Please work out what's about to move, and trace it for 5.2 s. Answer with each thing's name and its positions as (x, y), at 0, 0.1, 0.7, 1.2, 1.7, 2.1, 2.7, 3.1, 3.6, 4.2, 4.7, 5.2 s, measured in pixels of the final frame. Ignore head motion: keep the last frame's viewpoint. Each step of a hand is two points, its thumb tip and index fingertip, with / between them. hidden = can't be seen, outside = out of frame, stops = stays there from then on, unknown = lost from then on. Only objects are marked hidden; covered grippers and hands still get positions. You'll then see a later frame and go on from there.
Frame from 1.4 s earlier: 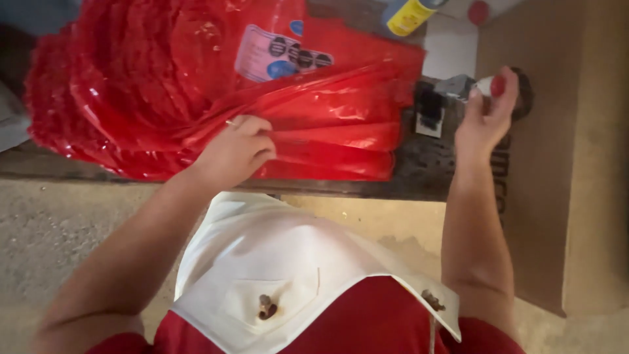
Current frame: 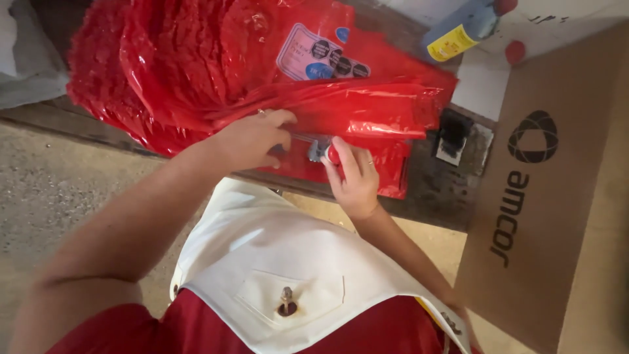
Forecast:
hand stamp with red and white handle: (324, 152) (325, 148) (325, 155) (393, 141) (333, 144) (482, 110) (480, 123) (492, 116) (325, 149) (324, 151) (448, 171) (435, 182)
left hand: (277, 167)/(284, 149) (281, 165)/(285, 150) (293, 128)/(296, 117) (295, 154)/(295, 148) (312, 176)/(319, 163) (289, 173)/(293, 159) (291, 133)/(286, 130) (290, 134)/(288, 112) (275, 168)/(280, 151) (290, 127)/(283, 123) (281, 156)/(283, 130) (279, 147)/(271, 144)
right hand: (323, 160)/(336, 140) (325, 156)/(337, 133) (325, 162)/(335, 142) (400, 145)/(430, 117) (330, 150)/(341, 127) (488, 116)/(527, 98) (485, 127)/(506, 108) (503, 118)/(538, 106) (325, 155)/(334, 134) (324, 155)/(333, 135) (463, 163)/(479, 156) (434, 163)/(470, 149)

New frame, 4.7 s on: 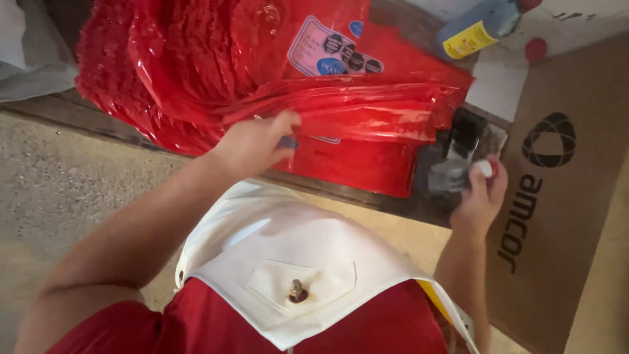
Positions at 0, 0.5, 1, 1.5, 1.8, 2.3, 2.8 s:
stack of red plastic bags: (269, 84) (268, 85) (271, 83) (263, 85) (260, 84) (257, 86) (269, 82)
hand stamp with red and white handle: (460, 174) (445, 185) (448, 178) (448, 178) (448, 178) hidden hidden
left hand: (289, 154)/(292, 127) (288, 144)/(280, 140) (270, 148)/(273, 120) (163, 140)/(108, 127) (197, 147)/(150, 117) (168, 106)/(156, 106) (224, 105)/(202, 84)
right hand: (476, 166)/(492, 159) (445, 165)/(484, 153) (286, 140)/(268, 76) (274, 134)/(276, 78) (280, 137)/(275, 107) (288, 98)/(298, 80) (296, 110)/(275, 90)

